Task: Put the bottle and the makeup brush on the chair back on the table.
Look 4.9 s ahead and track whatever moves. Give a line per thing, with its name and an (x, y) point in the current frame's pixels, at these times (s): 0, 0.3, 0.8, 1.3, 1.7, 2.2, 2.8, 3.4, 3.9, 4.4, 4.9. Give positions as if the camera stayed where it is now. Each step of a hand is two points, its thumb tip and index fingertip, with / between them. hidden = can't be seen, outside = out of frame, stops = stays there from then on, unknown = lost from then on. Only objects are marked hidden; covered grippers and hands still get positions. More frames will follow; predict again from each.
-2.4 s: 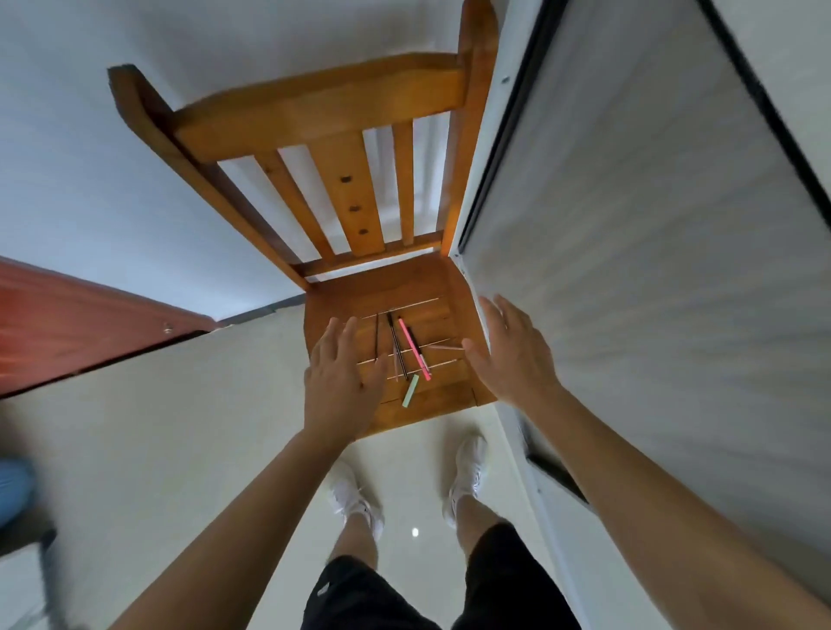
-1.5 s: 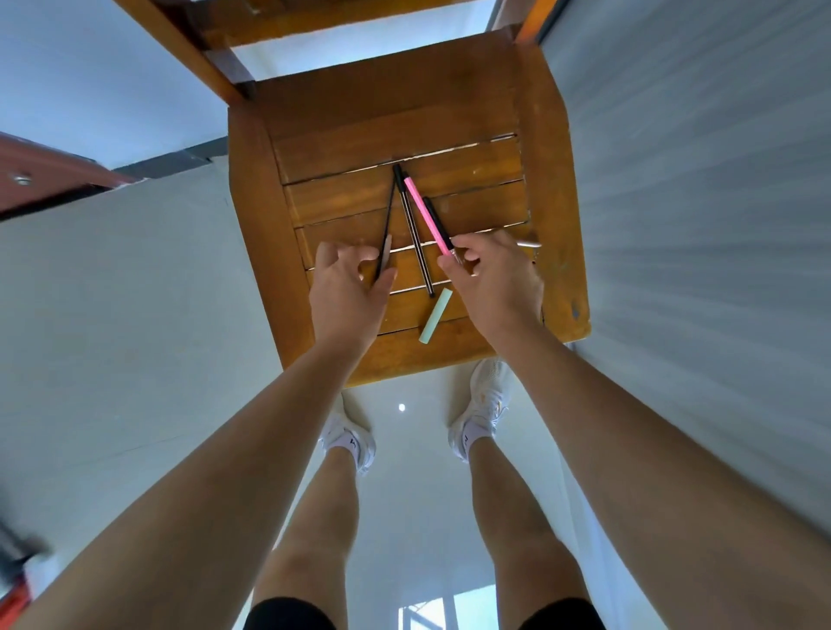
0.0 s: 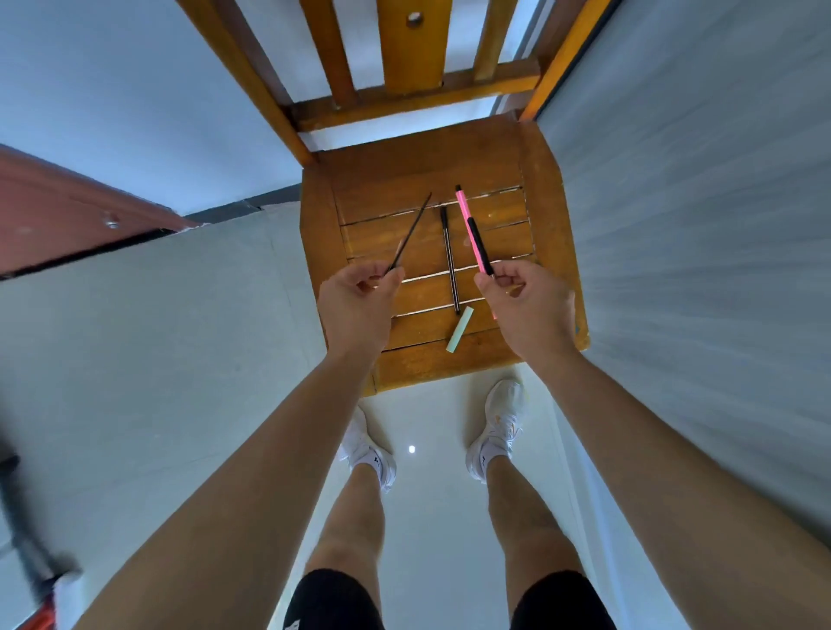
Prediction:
thin black makeup brush: (410, 234) outside hidden hidden hidden hidden outside hidden hidden hidden hidden
pink pencil and small black brush bunch: (474, 240) (376, 148) hidden hidden hidden hidden outside outside outside outside hidden
left hand: (398, 263)/(395, 260) (94, 256)/(77, 250) unknown
right hand: (480, 268)/(489, 266) (391, 219)/(412, 217) unknown

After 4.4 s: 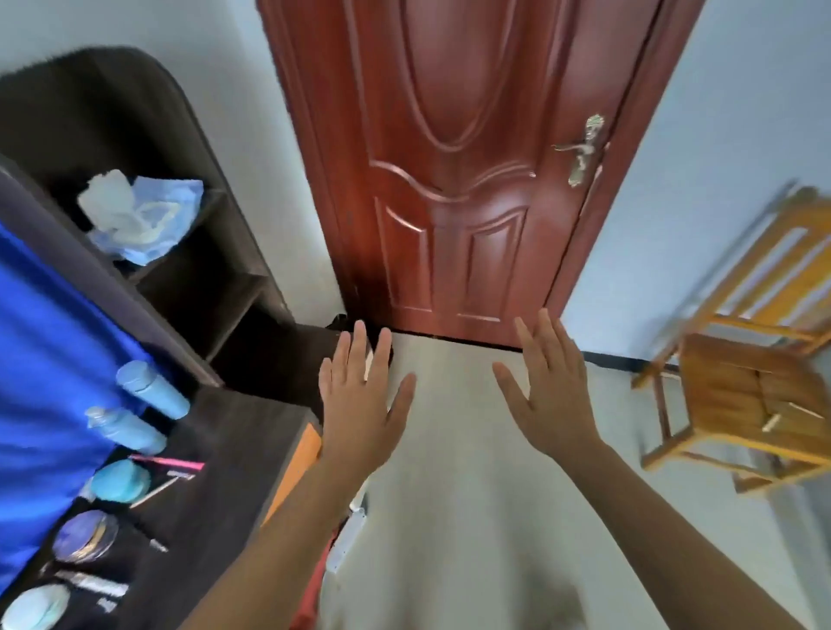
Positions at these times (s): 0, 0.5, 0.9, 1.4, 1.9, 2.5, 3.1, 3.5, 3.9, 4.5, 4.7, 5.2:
pale green cosmetic stick: (771, 422) (771, 422) (771, 422) (771, 422) (771, 422) (768, 419) (728, 398) (726, 398) (726, 396) (787, 296) outside outside
long black makeup pencil: hidden hidden (759, 392) (759, 392) (759, 392) (759, 392) (759, 392) (743, 387) (744, 387) (816, 298) outside (776, 301)
small beige-pink makeup brush: (805, 410) (805, 410) (805, 410) (805, 410) (805, 410) (795, 412) (753, 391) (751, 395) (749, 394) (815, 298) outside (760, 295)
left hand: (408, 374)/(383, 337) (830, 334)/(804, 288) outside outside outside/(819, 346) (775, 421)/(760, 415) (732, 397)/(718, 395) (730, 397)/(720, 399) (729, 395)/(720, 397) (786, 299)/(780, 298) outside outside
right hand: (503, 364)/(518, 322) outside outside outside outside (802, 414)/(801, 414) (748, 389)/(755, 394) (752, 397)/(755, 397) (752, 399)/(753, 400) (819, 306)/(817, 308) outside (777, 316)/(761, 312)

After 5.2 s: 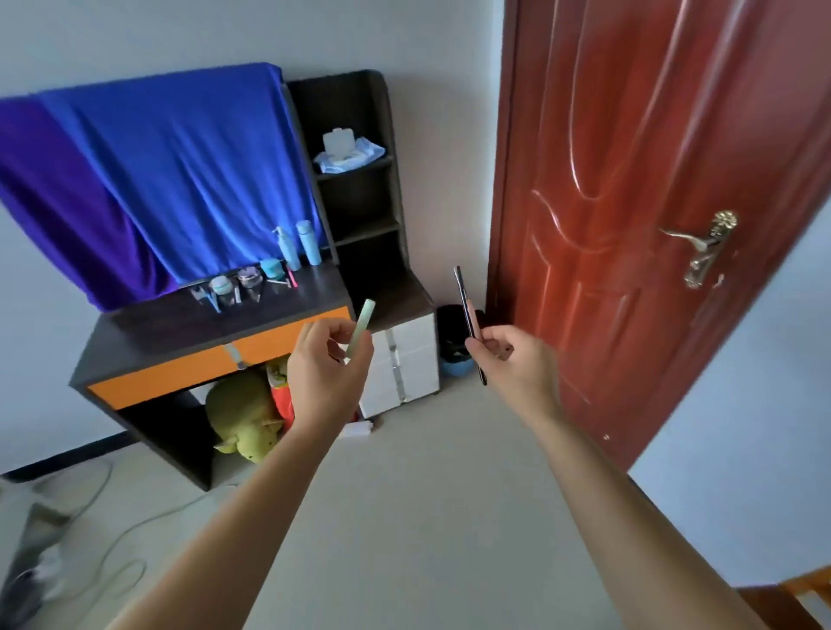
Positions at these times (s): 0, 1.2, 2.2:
pale green cosmetic stick: (360, 329) (242, 256) (280, 292)
long black makeup pencil: (470, 325) (302, 253) (317, 291)
small beige-pink makeup brush: (474, 320) (297, 237) (312, 267)
left hand: (366, 332)/(359, 333) (243, 256)/(241, 255) (279, 291)/(275, 295)
right hand: (471, 341)/(476, 339) (296, 244)/(299, 246) (306, 273)/(315, 275)

